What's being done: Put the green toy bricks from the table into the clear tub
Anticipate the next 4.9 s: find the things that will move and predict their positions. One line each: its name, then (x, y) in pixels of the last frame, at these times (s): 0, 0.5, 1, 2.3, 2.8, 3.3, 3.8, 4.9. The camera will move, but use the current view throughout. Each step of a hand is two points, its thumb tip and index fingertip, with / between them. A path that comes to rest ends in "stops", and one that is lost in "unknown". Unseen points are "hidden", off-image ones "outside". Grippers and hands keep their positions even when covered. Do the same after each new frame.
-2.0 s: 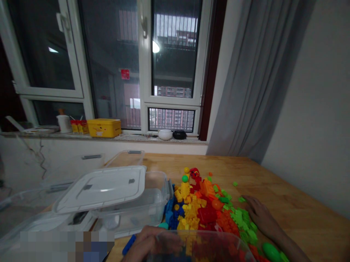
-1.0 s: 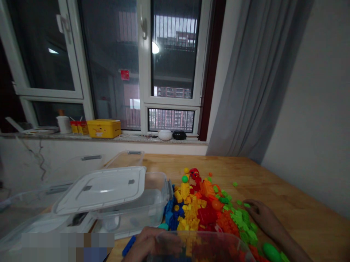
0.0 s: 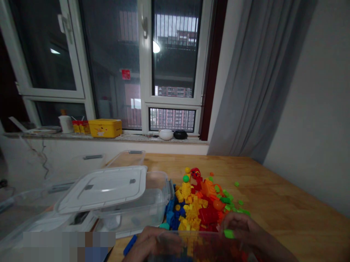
right hand: (229, 230)/(225, 228) (230, 239)/(226, 232) (230, 241)/(226, 232) (236, 204)/(233, 203) (247, 204)/(244, 201) (246, 205)/(241, 204) (250, 207)/(246, 205) (250, 202)/(248, 200)

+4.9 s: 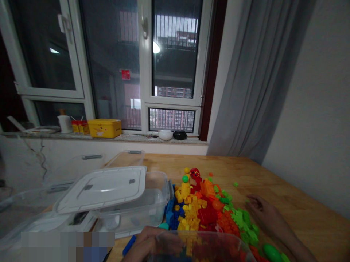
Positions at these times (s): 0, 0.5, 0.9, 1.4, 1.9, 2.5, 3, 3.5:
small green toy piece: hidden (229, 213) (230, 245) (229, 245) (229, 245) hidden hidden hidden
right hand: (249, 202)/(246, 200) (231, 213)/(226, 210) (231, 246)/(226, 240) (233, 249)/(225, 241) (236, 248)/(225, 241) (236, 228)/(228, 226) (246, 202)/(246, 197) (238, 190)/(241, 183)

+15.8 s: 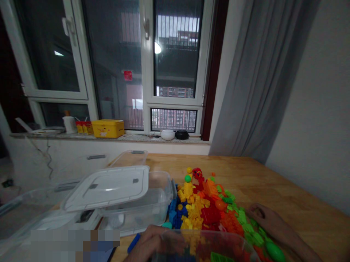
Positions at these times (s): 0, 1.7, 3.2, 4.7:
right hand: (247, 210)/(250, 216) (234, 191)/(230, 190) (230, 236)/(220, 233) (255, 220)/(259, 223)

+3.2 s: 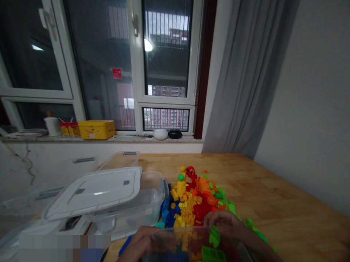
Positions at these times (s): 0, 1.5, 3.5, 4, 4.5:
green ring-shaped toy piece: hidden hidden (220, 210) (217, 229) hidden
right hand: (220, 230)/(211, 228) (244, 212)/(248, 215) (222, 210)/(218, 207) (220, 229)/(214, 227) (221, 238)/(214, 234)

